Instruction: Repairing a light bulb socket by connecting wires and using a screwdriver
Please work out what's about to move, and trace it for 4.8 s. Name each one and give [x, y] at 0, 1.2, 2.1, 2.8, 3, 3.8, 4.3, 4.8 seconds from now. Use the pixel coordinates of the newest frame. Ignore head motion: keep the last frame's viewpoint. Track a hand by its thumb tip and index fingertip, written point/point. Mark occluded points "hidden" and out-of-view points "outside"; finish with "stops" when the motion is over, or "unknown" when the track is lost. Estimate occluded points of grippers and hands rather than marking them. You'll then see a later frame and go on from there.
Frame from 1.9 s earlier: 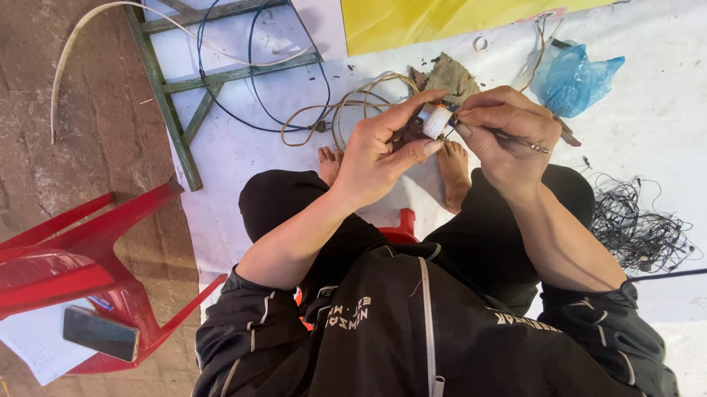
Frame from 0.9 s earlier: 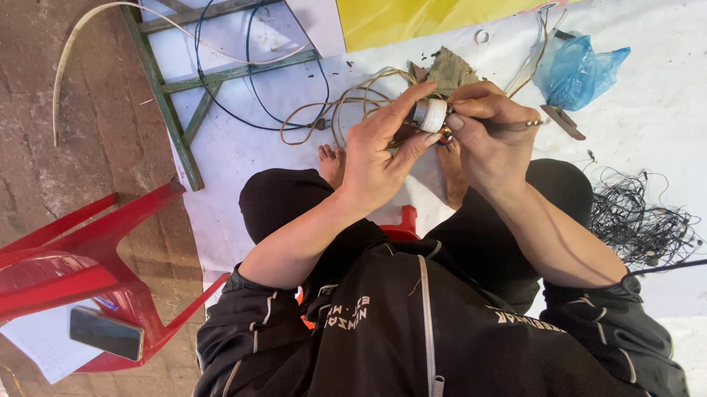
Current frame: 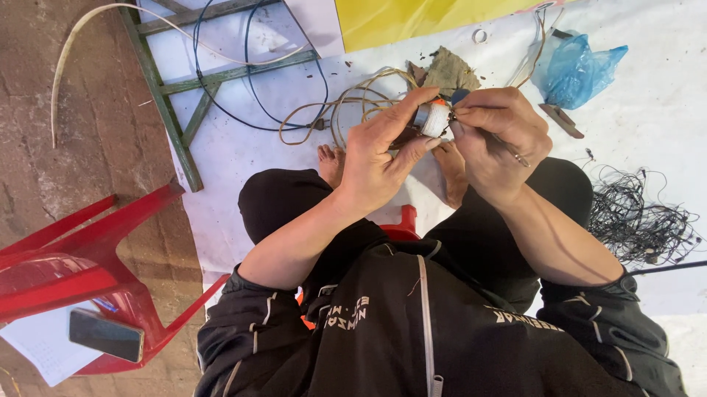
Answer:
blue and orange screwdriver: [460, 97] hidden [485, 95] [490, 97] [496, 94] [485, 100] [472, 103] [463, 109]
metal screwdriver bit: [509, 150] [514, 142] [525, 155] [522, 162] [521, 171] [535, 183] [529, 180] [541, 166]
left hand: [439, 141]/[432, 89] [431, 142]/[433, 94] [432, 142]/[432, 94] [431, 145]/[432, 98] [435, 144]/[434, 97] [445, 150]/[452, 103] [435, 149]/[437, 101] [442, 148]/[452, 102]
right hand: [451, 116]/[457, 115] [458, 123]/[462, 117] [451, 121]/[488, 124] [454, 126]/[490, 131] [456, 117]/[490, 128] [462, 129]/[480, 124] [457, 135]/[523, 129] [463, 135]/[541, 133]

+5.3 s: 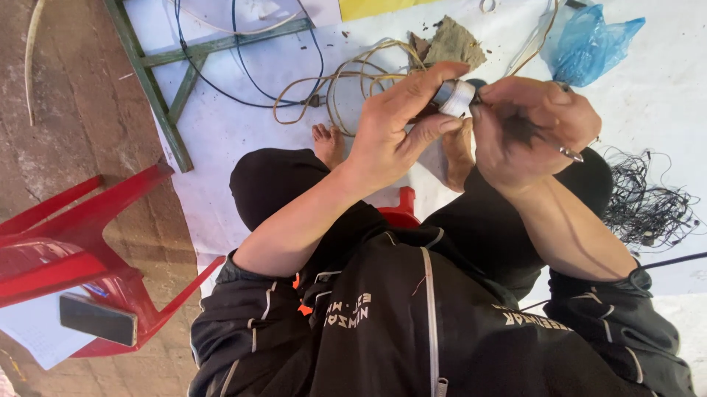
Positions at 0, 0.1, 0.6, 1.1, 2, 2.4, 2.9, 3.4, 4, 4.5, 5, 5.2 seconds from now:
white light bulb socket: [455, 97] [456, 94] [463, 98] [465, 94] [468, 95] [464, 90] [463, 89] [465, 90] [456, 75] [455, 76] [423, 47] [419, 46]
blue and orange screwdriver: [476, 87] [485, 83] [479, 110] [483, 104] [485, 114] [458, 133] [459, 131] [482, 116] [474, 124] [462, 130] [446, 131] [432, 133]
metal screwdriver bit: [559, 147] [552, 143] [582, 113] [575, 118] [568, 106] [566, 89] [566, 87] [575, 106] [578, 97] [549, 103] [513, 106] [496, 107]
beige power cord: [345, 77] [343, 78] [340, 82] [338, 81] [327, 80] [332, 80] [334, 81] [335, 82] [342, 82] [343, 81] [326, 87] [325, 87]
left hand: [460, 127]/[460, 70] [463, 124]/[464, 65] [464, 126]/[471, 70] [469, 128]/[473, 66] [469, 119]/[474, 65] [466, 117]/[469, 60] [467, 117]/[470, 59] [468, 119]/[471, 60] [461, 108]/[466, 52] [461, 108]/[464, 51] [423, 77]/[418, 19] [420, 77]/[416, 21]
right hand: [478, 104]/[562, 91] [481, 99]/[555, 85] [484, 108]/[497, 98] [483, 101]/[493, 97] [487, 98]/[498, 94] [487, 95]/[495, 86] [488, 94]/[494, 90] [490, 91]/[495, 90] [506, 83]/[505, 77] [473, 102]/[477, 92] [447, 111]/[454, 82] [430, 111]/[436, 83]

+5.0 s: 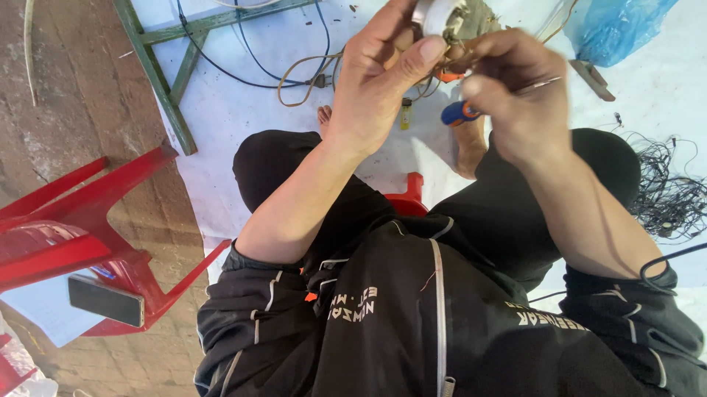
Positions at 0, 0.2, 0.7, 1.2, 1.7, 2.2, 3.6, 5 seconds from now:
white light bulb socket: [437, 15] [433, 15] [441, 28] [448, 46] [451, 44] [450, 52] [452, 87] [449, 63]
blue and orange screwdriver: [461, 112] [445, 115] [446, 108] [458, 95] [459, 96] hidden hidden [485, 115]
metal screwdriver bit: [538, 84] [518, 85] [525, 98] [535, 101] [533, 101] [528, 103] [545, 115] [531, 80]
beige power cord: [329, 63] [328, 63] [330, 61] [333, 59] [336, 59] [335, 59] [353, 56] [358, 56]
left hand: [437, 50]/outside [433, 51]/outside [429, 49]/[448, 7] [438, 48]/[461, 22] [443, 45]/[465, 23] [470, 84]/[475, 28] [462, 109]/[477, 67] [466, 83]/[478, 61]
right hand: [462, 90]/[471, 56] [443, 90]/[451, 58] [460, 84]/[473, 68] [465, 82]/[467, 76] [458, 82]/[463, 76] [452, 85]/[460, 79] [465, 77]/[477, 78] [465, 77]/[472, 81]

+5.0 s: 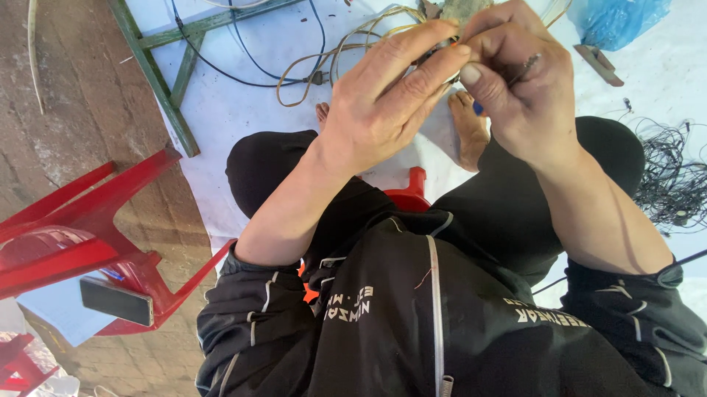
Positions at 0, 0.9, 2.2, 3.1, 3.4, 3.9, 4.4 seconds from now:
white light bulb socket: [437, 55] [429, 54] [411, 56] [399, 44] [406, 50] [422, 67] [426, 74]
blue and orange screwdriver: [479, 107] [461, 148] [592, 134] [593, 145] [591, 141] [568, 83] [544, 27]
metal screwdriver bit: [526, 68] [519, 40] [442, 71] [434, 74] [452, 62] [519, 120] [508, 143]
beige power cord: [345, 53] [324, 67] [307, 73] [395, 105] [404, 101] [360, 42] [349, 49]
left hand: [457, 75]/[465, 53] [442, 78]/[445, 28] [432, 84]/[430, 31] [418, 73]/[414, 18] [423, 77]/[419, 18] [437, 98]/[443, 48] [443, 103]/[451, 57]
right hand: [457, 68]/[464, 72] [460, 73]/[464, 58] [470, 87]/[445, 54] [470, 98]/[431, 63] [470, 77]/[447, 44] [440, 84]/[450, 71] [445, 83]/[445, 86]

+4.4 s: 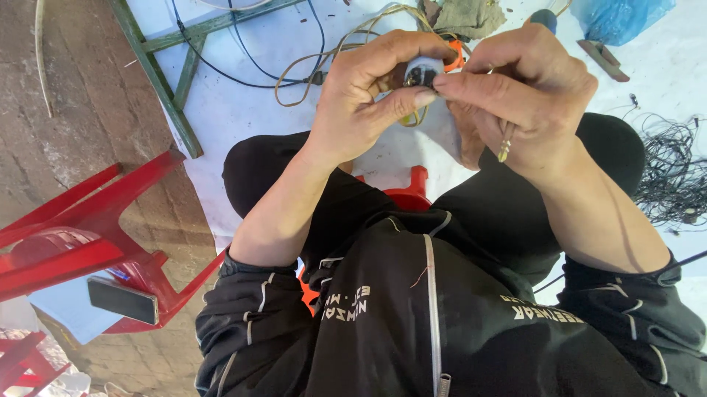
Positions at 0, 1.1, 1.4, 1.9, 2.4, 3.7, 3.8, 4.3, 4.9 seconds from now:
white light bulb socket: [422, 73] [400, 106] [403, 102] [401, 89] [401, 95] hidden hidden [402, 97] [403, 99]
blue and orange screwdriver: [541, 23] [526, 28] [499, 42] [507, 36] [514, 31] [464, 111] [464, 110] [460, 101] hidden
metal screwdriver bit: [506, 141] [527, 152] [545, 136] [537, 127] [535, 139] [548, 90] [552, 91] [554, 91] [549, 103]
left hand: [440, 102]/[446, 56] [446, 114]/[444, 98] [448, 109]/[449, 97] [446, 100]/[447, 89] [447, 105]/[447, 92] [452, 91]/[453, 82] [450, 91]/[453, 81] [449, 98]/[444, 76] [442, 105]/[442, 87]
right hand: [442, 81]/[442, 85] [468, 82]/[467, 98] [454, 87]/[468, 84] [449, 90]/[458, 73] [448, 85]/[462, 76] [454, 94]/[458, 83] [459, 93]/[458, 82] [453, 88]/[460, 80] [450, 93]/[469, 78]

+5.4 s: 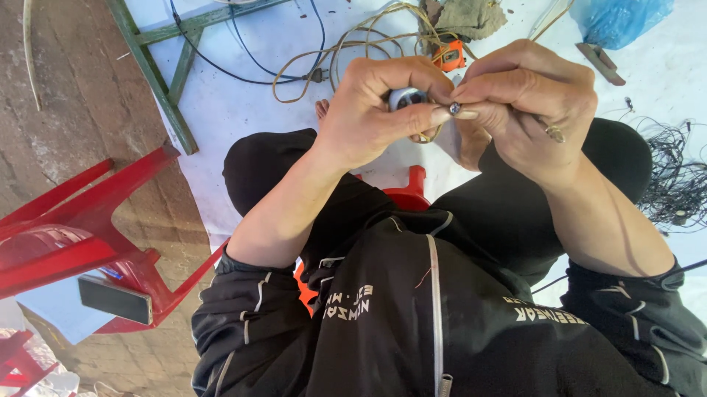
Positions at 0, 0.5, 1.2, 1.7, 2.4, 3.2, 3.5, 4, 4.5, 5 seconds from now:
white light bulb socket: [407, 100] [400, 107] [395, 114] [402, 123] [399, 119] [396, 115] [391, 105] [387, 91] [391, 87] [394, 90]
blue and orange screwdriver: hidden [515, 46] [515, 50] [496, 56] [463, 130] hidden hidden [525, 57] [532, 49] hidden
metal screwdriver bit: [549, 129] [534, 155] [531, 143] [551, 144] [544, 89] [528, 117] [518, 132] [465, 130] [460, 137] [498, 129]
left hand: [447, 121]/[446, 109] [447, 126]/[440, 117] [442, 119]/[445, 107] [447, 111]/[450, 101] [450, 114]/[452, 111] [443, 94]/[444, 90] [440, 95]/[440, 87] [431, 88]/[431, 77] [433, 82]/[436, 72] [436, 95]/[441, 81]
right hand: [452, 111]/[459, 94] [449, 109]/[457, 95] [452, 106]/[463, 98] [458, 106]/[471, 96] [468, 116]/[464, 109] [448, 101]/[455, 94] [448, 97]/[450, 88] [414, 87]/[441, 73] [433, 81]/[441, 70] [439, 89]/[448, 90]

